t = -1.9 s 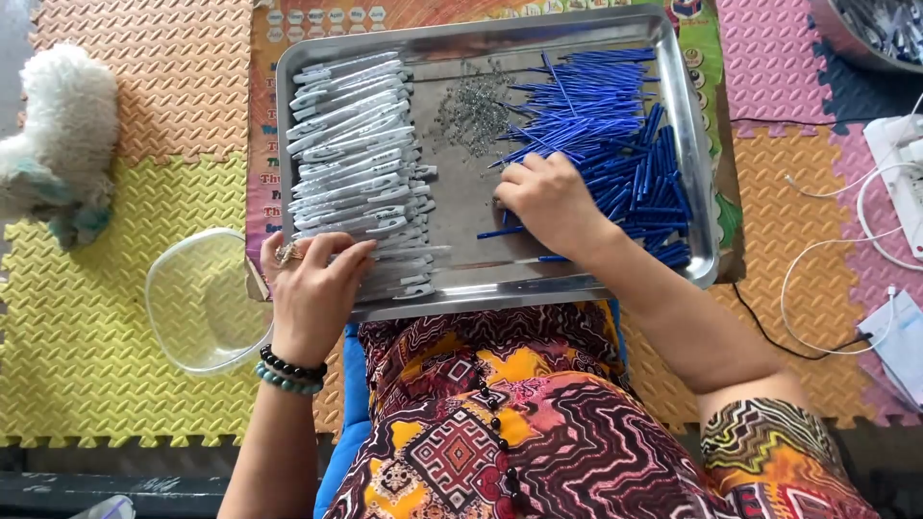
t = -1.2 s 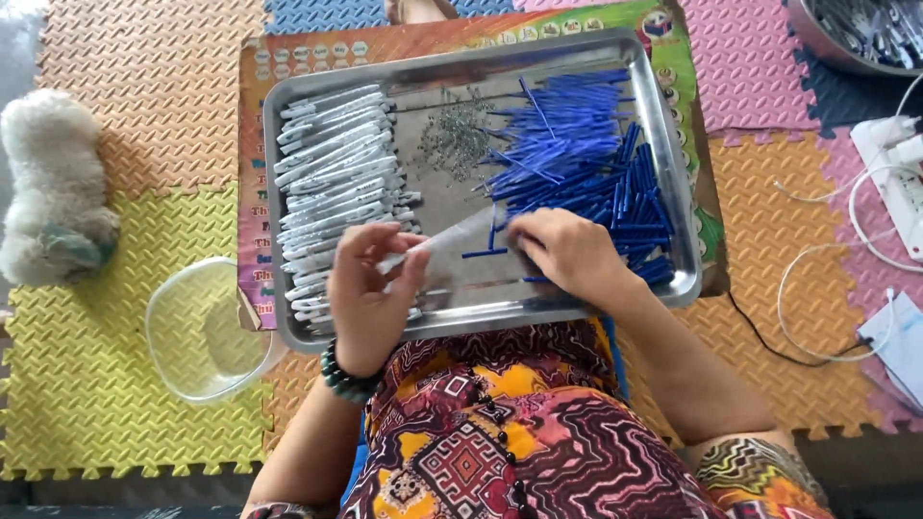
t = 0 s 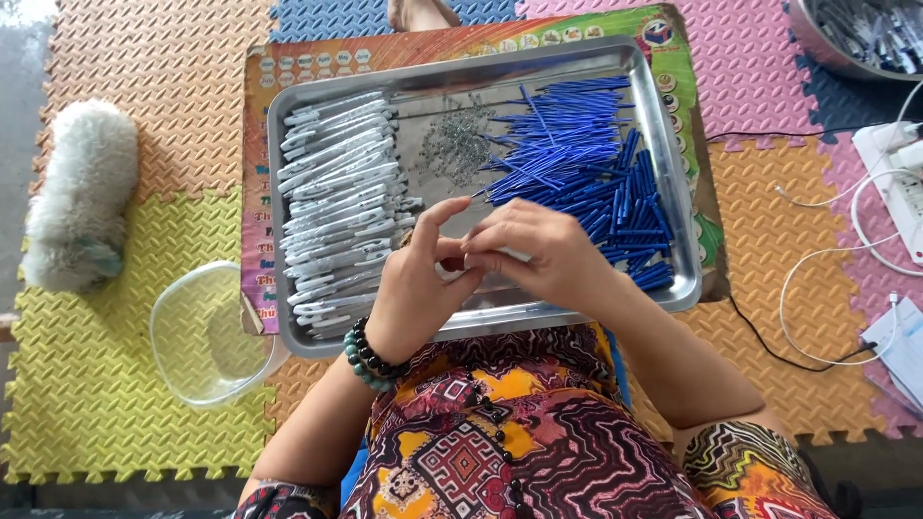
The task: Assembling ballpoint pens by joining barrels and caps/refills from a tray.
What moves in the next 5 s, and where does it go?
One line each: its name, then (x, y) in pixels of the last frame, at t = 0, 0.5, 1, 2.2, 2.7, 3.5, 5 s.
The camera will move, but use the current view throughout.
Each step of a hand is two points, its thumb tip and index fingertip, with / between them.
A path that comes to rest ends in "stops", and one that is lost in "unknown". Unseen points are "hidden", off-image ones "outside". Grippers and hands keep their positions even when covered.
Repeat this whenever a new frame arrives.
white pen barrel: (461, 261) (478, 244) (449, 233) (459, 244) (466, 248) (462, 248) (465, 256)
thin blue ink refill: hidden hidden (527, 101) (474, 203) (502, 151) (469, 198) hidden
blue pen plunger cap: (486, 258) (486, 258) (486, 258) (486, 258) (486, 258) (486, 258) (476, 212)
left hand: (480, 272)/(465, 201) (487, 264)/(489, 234) (455, 255)/(457, 224) (453, 266)/(459, 238) (461, 266)/(468, 239) stops
right hand: (468, 257)/(466, 252) (483, 226)/(475, 221) (534, 107)/(535, 98) (484, 204)/(474, 198) (498, 174)/(528, 105) (468, 207)/(473, 163) (481, 182)/(472, 178)

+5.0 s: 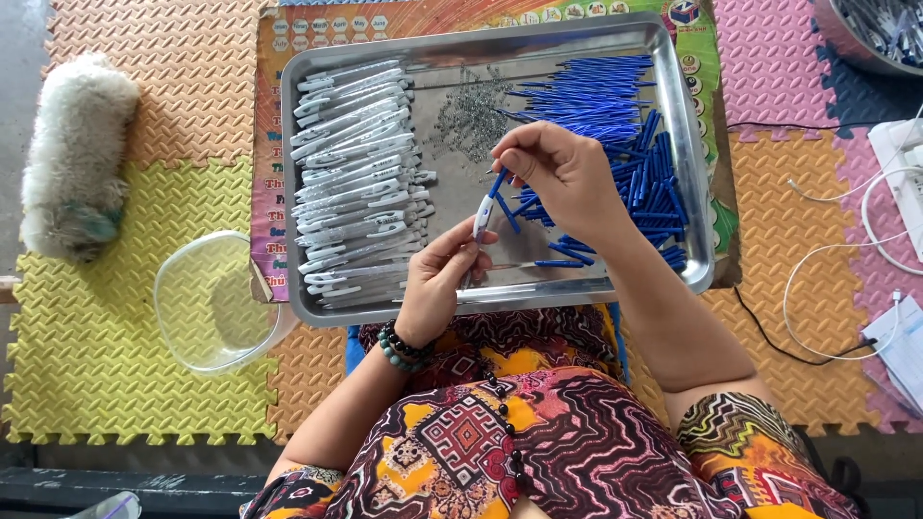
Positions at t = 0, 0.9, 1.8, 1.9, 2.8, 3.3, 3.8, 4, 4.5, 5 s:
right hand: (504, 153)/(495, 149) (491, 168)/(479, 164) (491, 181)/(482, 184) (490, 181)/(484, 187) (486, 182)/(500, 200) (483, 178)/(480, 188) (487, 181)/(502, 200) (489, 180)/(500, 198) (488, 178)/(493, 198) (492, 183)/(494, 191)

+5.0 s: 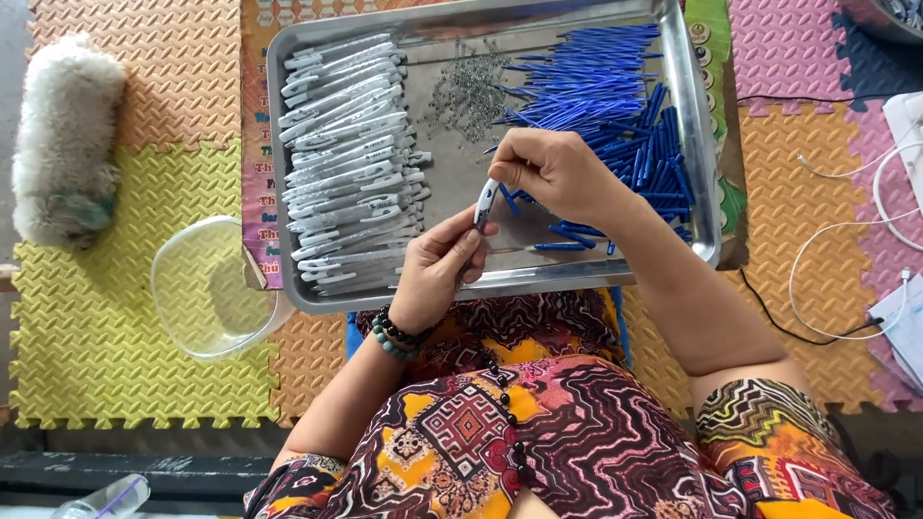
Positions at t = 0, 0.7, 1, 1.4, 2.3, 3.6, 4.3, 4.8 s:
white pen barrel: (482, 216) (484, 219) (485, 218) (403, 234) (226, 269) stops
white pen barrel: hidden hidden hidden hidden hidden (472, 207) (464, 218) (453, 204)
left hand: (474, 234)/(481, 202) (477, 236)/(485, 204) (477, 236)/(486, 205) (322, 225)/(313, 190) (351, 197)/(358, 171) (464, 213)/(472, 196) (465, 231)/(469, 205) (457, 220)/(456, 188)
right hand: (492, 165)/(493, 173) (498, 168)/(489, 176) (500, 170)/(489, 173) (541, 116)/(529, 105) (482, 158)/(482, 155) (470, 181)/(474, 166) (476, 199)/(471, 190) (572, 140)/(576, 139)

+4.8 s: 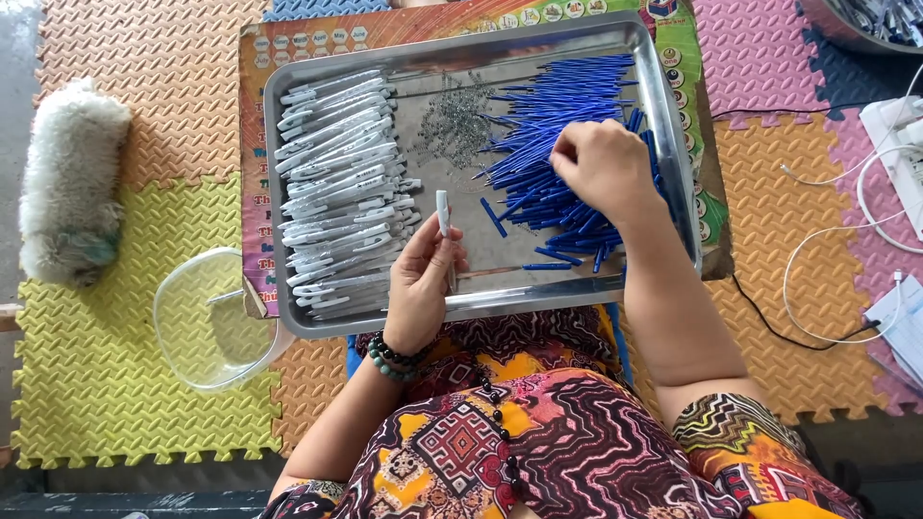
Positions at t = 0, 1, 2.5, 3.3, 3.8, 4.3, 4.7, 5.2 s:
white pen barrel: (444, 225) (481, 238) (478, 236) (479, 238) (478, 239) (474, 236) stops
blue pen plunger cap: (493, 218) (493, 218) (498, 195) (496, 189) (495, 190) (486, 194) (482, 198) hidden
left hand: (448, 240)/(446, 209) (473, 259)/(480, 230) (471, 254)/(475, 228) (472, 257)/(477, 228) (472, 256)/(476, 228) stops
right hand: (556, 160)/(560, 159) (511, 160)/(492, 151) (508, 181)/(498, 181) (498, 180)/(494, 167) (495, 182)/(490, 169) (489, 187)/(478, 179) (486, 194)/(476, 191) (481, 197)/(478, 202)

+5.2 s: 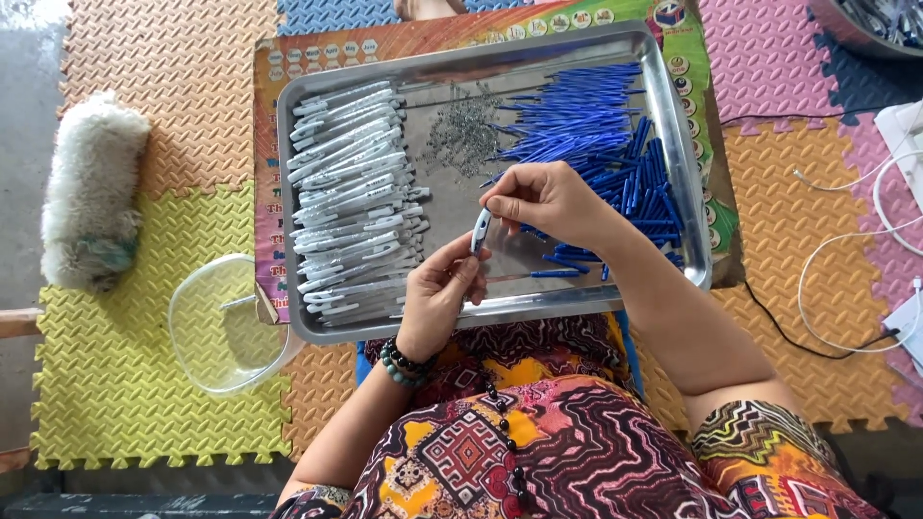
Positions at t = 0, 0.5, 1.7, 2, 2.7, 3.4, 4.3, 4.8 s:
left hand: (474, 261)/(476, 232) (429, 261)/(435, 241) (357, 256)/(357, 245) (358, 253)/(358, 240) (477, 257)/(472, 219) (486, 259)/(483, 221) (480, 258)/(471, 221) (479, 257)/(469, 220)
right hand: (487, 203)/(484, 208) (506, 181)/(503, 173) (513, 241)/(517, 234) (511, 245)/(517, 238) (498, 181)/(497, 165) (492, 200)/(494, 187) (558, 161)/(557, 155) (555, 142)/(555, 140)

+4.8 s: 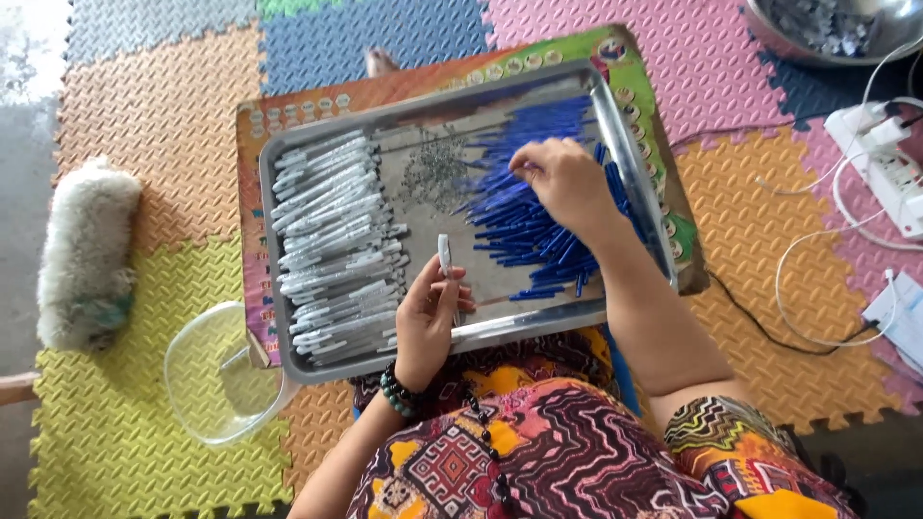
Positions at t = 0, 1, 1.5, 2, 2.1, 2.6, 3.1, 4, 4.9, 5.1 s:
thin blue ink refill: (505, 176) (487, 201) (462, 236) (439, 238) (440, 236) hidden hidden hidden hidden hidden
blue pen plunger cap: hidden hidden hidden hidden hidden (447, 219) (442, 221) (469, 216) (467, 239) (471, 216)
left hand: (453, 285)/(441, 251) (454, 291)/(458, 261) (453, 289)/(456, 260) (445, 286)/(443, 257) (445, 286)/(444, 256) (443, 283)/(444, 254) (446, 282)/(447, 253) stops
right hand: (516, 173)/(515, 171) (504, 160)/(497, 160) (464, 227)/(435, 208) (490, 232)/(495, 228) (479, 222)/(482, 217) (449, 228)/(444, 215) (445, 228)/(437, 220) (464, 215)/(451, 210) (473, 230)/(455, 235) (468, 230)/(463, 200)

